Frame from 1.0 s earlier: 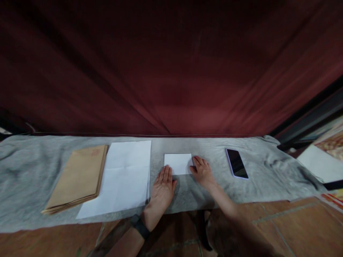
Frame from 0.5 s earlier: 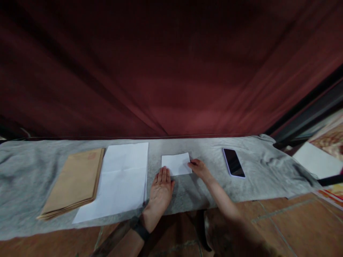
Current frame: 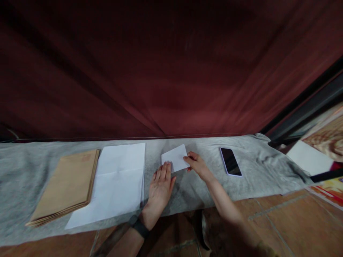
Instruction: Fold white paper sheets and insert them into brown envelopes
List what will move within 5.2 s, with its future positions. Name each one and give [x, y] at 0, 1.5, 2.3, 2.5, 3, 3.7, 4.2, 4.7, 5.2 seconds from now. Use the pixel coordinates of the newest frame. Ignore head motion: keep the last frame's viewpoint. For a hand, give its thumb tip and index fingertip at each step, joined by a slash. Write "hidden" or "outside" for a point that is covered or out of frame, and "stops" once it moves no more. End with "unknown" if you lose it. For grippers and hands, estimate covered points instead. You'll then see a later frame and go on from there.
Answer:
folded white paper: [175, 158] [172, 166] [172, 169] stops
left hand: [172, 177]/[170, 164] [160, 174]/[157, 166] [158, 175]/[157, 167] unknown
right hand: [182, 157]/[185, 161] [185, 165]/[184, 168] [185, 165]/[184, 163] [172, 171]/[169, 164] [172, 174]/[171, 163] [177, 173]/[174, 163] [179, 172]/[177, 162] [183, 170]/[183, 159] [180, 174]/[178, 163]

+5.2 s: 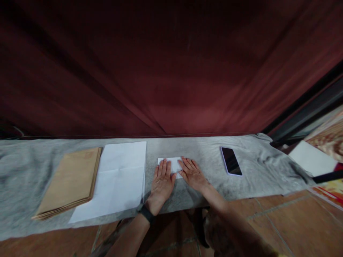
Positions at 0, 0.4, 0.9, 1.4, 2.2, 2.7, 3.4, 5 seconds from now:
folded white paper: [171, 168] [171, 168] [171, 168] [171, 168] [171, 168] [171, 168] [171, 168] [180, 166]
left hand: [173, 174]/[169, 163] [168, 177]/[164, 165] [173, 183]/[172, 170] [179, 191]/[176, 177] [172, 196]/[161, 178] [172, 183]/[171, 169] [167, 171]/[165, 160] [174, 185]/[179, 172]
right hand: [181, 173]/[179, 162] [185, 170]/[184, 160] [186, 170]/[184, 160] [176, 179]/[173, 168] [186, 175]/[185, 163] [174, 180]/[170, 169] [175, 181]/[177, 165] [185, 171]/[180, 167]

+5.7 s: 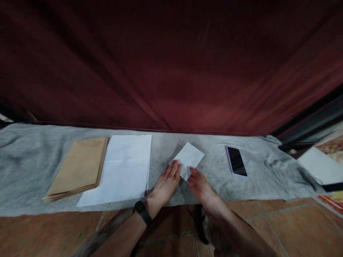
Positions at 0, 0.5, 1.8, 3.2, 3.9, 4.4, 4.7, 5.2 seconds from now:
left hand: [174, 177]/[181, 166] [172, 178]/[181, 173] [178, 173]/[176, 161] [176, 172]/[174, 160] [175, 171]/[174, 159] [180, 186]/[180, 173] stops
right hand: [189, 169]/[190, 166] [194, 165]/[194, 163] [201, 163]/[200, 164] [191, 169]/[191, 157] [183, 172]/[181, 161] stops

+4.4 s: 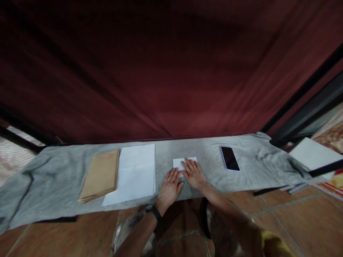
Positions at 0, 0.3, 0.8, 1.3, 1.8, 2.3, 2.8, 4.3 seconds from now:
left hand: [182, 184]/[181, 173] [182, 183]/[181, 173] [182, 183]/[180, 173] [184, 190]/[180, 177] [183, 191]/[181, 178] [183, 194]/[180, 179] [183, 194]/[180, 180] [178, 185]/[176, 172]
right hand: [183, 172]/[182, 163] [183, 172]/[182, 163] [183, 172]/[182, 163] [184, 173]/[183, 163] [185, 173]/[183, 163] [191, 173]/[192, 163] [184, 174]/[182, 165] [195, 174]/[195, 165]

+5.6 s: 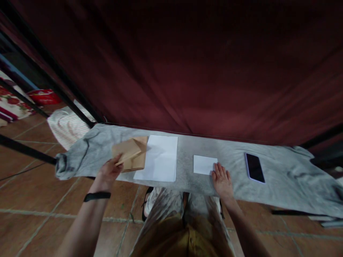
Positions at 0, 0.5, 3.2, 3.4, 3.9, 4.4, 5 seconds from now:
brown envelope: [126, 151] [154, 160] [164, 158] stops
left hand: [124, 157]/[120, 158] [170, 166]/[164, 169] [122, 158]/[119, 156] [146, 164]/[146, 155] [200, 195]/[200, 178] [201, 188]/[200, 175] [202, 181]/[201, 168]
right hand: [214, 174]/[215, 165] [214, 174]/[215, 165] [214, 174]/[216, 165] [214, 174]/[216, 165] [212, 172]/[213, 164] [201, 173]/[199, 165] [208, 172]/[207, 164]

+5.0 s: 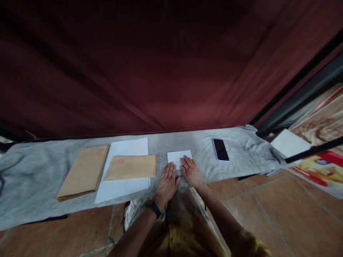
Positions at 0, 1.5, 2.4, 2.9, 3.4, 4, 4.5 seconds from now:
brown envelope: [132, 167] [132, 167] [132, 167] [132, 167] [133, 169] [135, 171] [144, 181]
left hand: [178, 178]/[176, 166] [176, 165]/[173, 155] [180, 179]/[175, 167] [175, 180]/[172, 169] [151, 177]/[143, 167] [146, 181]/[138, 160] [153, 189]/[154, 169]
right hand: [183, 167]/[181, 159] [182, 161]/[181, 154] [186, 162]/[186, 152] [182, 169]/[179, 161] [159, 165]/[159, 163] [161, 168]/[161, 168] [175, 174]/[175, 172]

